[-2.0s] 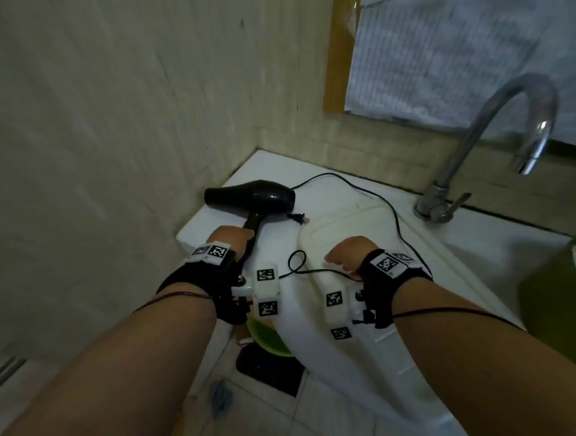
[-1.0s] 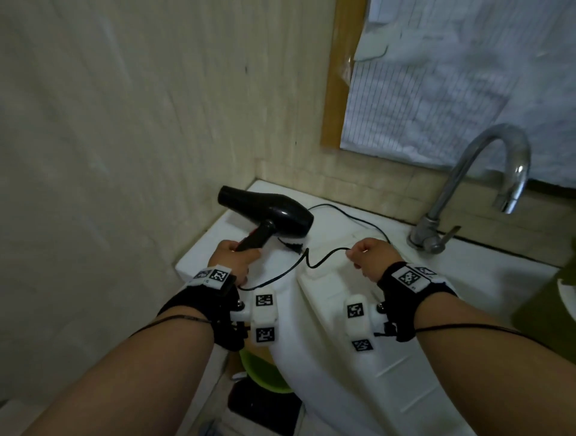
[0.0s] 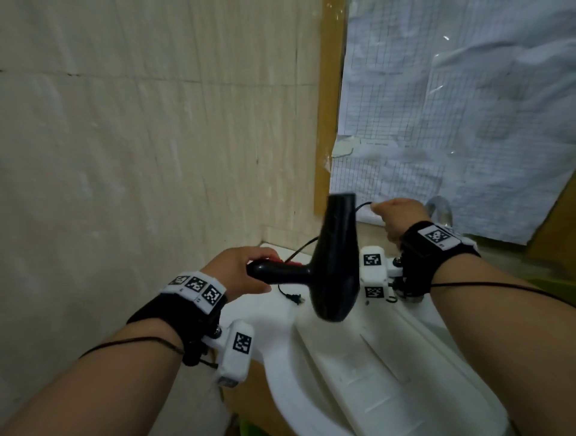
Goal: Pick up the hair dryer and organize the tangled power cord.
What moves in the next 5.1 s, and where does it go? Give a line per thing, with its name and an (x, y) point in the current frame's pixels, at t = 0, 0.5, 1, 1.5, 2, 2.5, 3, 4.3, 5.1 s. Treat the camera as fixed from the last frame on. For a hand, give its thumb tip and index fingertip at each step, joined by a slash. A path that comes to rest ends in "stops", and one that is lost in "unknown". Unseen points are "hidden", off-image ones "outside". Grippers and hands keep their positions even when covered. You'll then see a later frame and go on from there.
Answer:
black hair dryer with cord: (331, 266) (300, 218) (309, 183) (351, 263) (329, 280) (309, 248) (330, 193) (295, 211) (341, 309)
left hand: (269, 288)/(282, 263) (266, 249)/(262, 238) (271, 231)/(278, 245) (270, 286)/(286, 254) (262, 278)/(289, 256) (272, 262)/(273, 247) (282, 240)/(286, 223) (261, 243)/(263, 236) (260, 309)/(285, 282)
right hand: (370, 204)/(370, 205) (358, 221)/(367, 228) (345, 240)/(345, 252) (362, 237)/(365, 241) (377, 236)/(375, 238) (363, 239)/(367, 242) (343, 255)/(351, 273) (352, 252)/(352, 261) (370, 261)/(372, 261)

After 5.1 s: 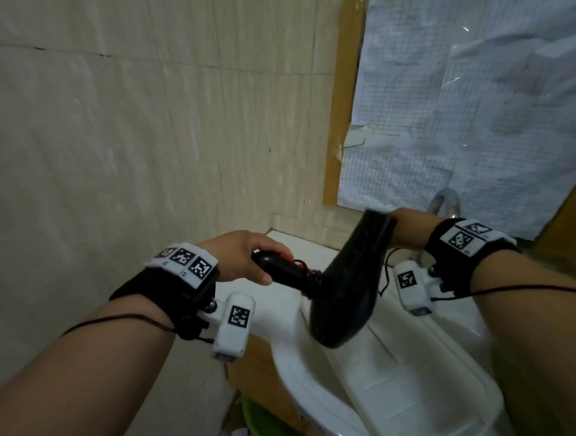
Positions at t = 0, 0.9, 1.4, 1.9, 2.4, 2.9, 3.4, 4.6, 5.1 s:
black hair dryer with cord: (347, 286) (305, 213) (347, 205) (338, 250) (307, 264) (293, 178) (348, 210) (289, 218) (313, 184)
left hand: (270, 283)/(295, 259) (267, 238)/(269, 225) (280, 241)/(288, 223) (262, 267)/(280, 241) (261, 266)/(269, 250) (256, 217)/(263, 212) (267, 239)/(284, 225) (255, 234)/(257, 226) (256, 220)/(262, 214)
right hand: (376, 245)/(379, 245) (347, 259)/(346, 264) (345, 256)/(348, 264) (365, 242)/(365, 243) (345, 218)/(360, 220) (322, 247)/(308, 241) (345, 229)/(339, 243) (316, 236)/(309, 237) (317, 242)/(319, 262)

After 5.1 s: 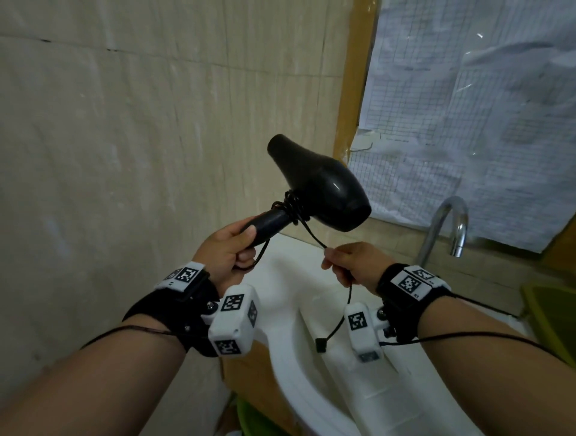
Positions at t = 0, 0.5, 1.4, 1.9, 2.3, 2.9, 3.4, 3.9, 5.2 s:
black hair dryer with cord: (320, 189) (350, 251) (292, 216) (317, 175) (361, 227) (341, 288) (316, 218) (308, 193) (319, 194)
left hand: (260, 224)/(266, 218) (262, 267)/(280, 240) (248, 234)/(251, 225) (252, 212)/(261, 210) (263, 241)/(286, 225) (267, 279)/(293, 255) (270, 234)/(270, 218) (261, 225)/(266, 221) (289, 240)/(296, 238)
right hand: (322, 248)/(322, 268) (358, 232)/(359, 235) (334, 230)/(329, 232) (328, 249)/(323, 247) unknown

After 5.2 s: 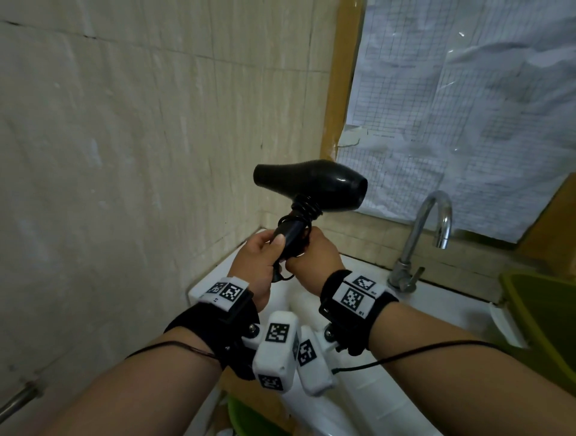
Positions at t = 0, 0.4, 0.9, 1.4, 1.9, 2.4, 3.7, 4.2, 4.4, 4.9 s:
black hair dryer with cord: (311, 189) (292, 205) (280, 206) (275, 222) (282, 206) (283, 188) (302, 187) (309, 194) (305, 193) (312, 214)
left hand: (282, 236)/(289, 234) (285, 266)/(278, 238) (285, 271)/(272, 229) (287, 276)/(264, 221) (289, 270)/(268, 214) (292, 276)/(269, 206) (288, 273)/(267, 219) (280, 274)/(268, 219) (278, 270)/(261, 218) (283, 269)/(262, 226)
right hand: (290, 255)/(295, 234) (290, 265)/(298, 233) (297, 261)/(295, 243) (298, 271)/(290, 271) (304, 259)/(293, 262) (305, 254)/(295, 250) (304, 259)/(301, 245) (301, 264)/(300, 256) (302, 259)/(294, 265) (294, 272)/(293, 260)

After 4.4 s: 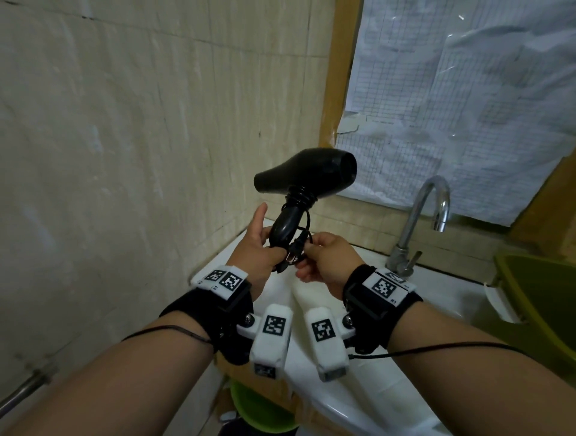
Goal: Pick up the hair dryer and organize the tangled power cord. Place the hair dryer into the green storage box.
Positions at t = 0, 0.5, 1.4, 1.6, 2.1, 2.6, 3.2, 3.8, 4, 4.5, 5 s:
black hair dryer with cord: (308, 178) (315, 200) (324, 235) (328, 232) (348, 235) (381, 213) (389, 162) (502, 166) (555, 198) outside outside
left hand: (282, 255)/(265, 204) (287, 253)/(266, 212) (281, 244)/(297, 221) (290, 243)/(303, 215) (307, 246)/(321, 220) (354, 243)/(361, 217) (371, 200)/(393, 215) (481, 200)/(494, 211) (540, 214)/(558, 223) outside outside
right hand: (305, 243)/(298, 249) (298, 255)/(297, 244) (322, 227)/(323, 233) (327, 224)/(325, 231) (321, 239)/(325, 254) (353, 227)/(350, 227) (383, 212)/(384, 198) (521, 222)/(522, 206) outside outside outside

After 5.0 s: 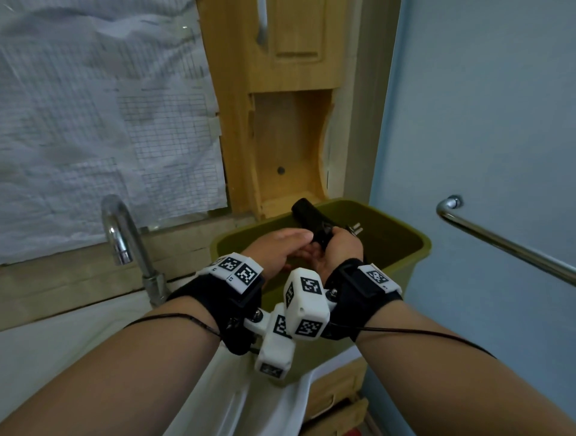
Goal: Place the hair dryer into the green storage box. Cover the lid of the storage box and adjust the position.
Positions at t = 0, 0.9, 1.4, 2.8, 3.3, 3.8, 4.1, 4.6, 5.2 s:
black hair dryer with cord: (319, 225) (334, 238) (305, 247) (313, 276) (313, 276) (313, 276) (313, 276) (313, 276) hidden
white plastic box lid: (216, 396) (216, 396) (216, 396) (216, 396) (174, 381) (178, 380) (143, 375) (76, 321) (205, 220)
left hand: (315, 233)/(320, 234) (325, 245)/(324, 237) (303, 252)/(301, 243) (25, 380)/(38, 377) (13, 411)/(24, 410) (6, 425)/(20, 424) outside outside (35, 234)/(54, 218)
right hand: (327, 231)/(319, 233) (334, 240)/(345, 234) (304, 260)/(307, 252) (107, 374)/(103, 374) (134, 393)/(154, 387) (144, 396)/(155, 387) (98, 397)/(115, 377) outside (177, 247)/(171, 221)

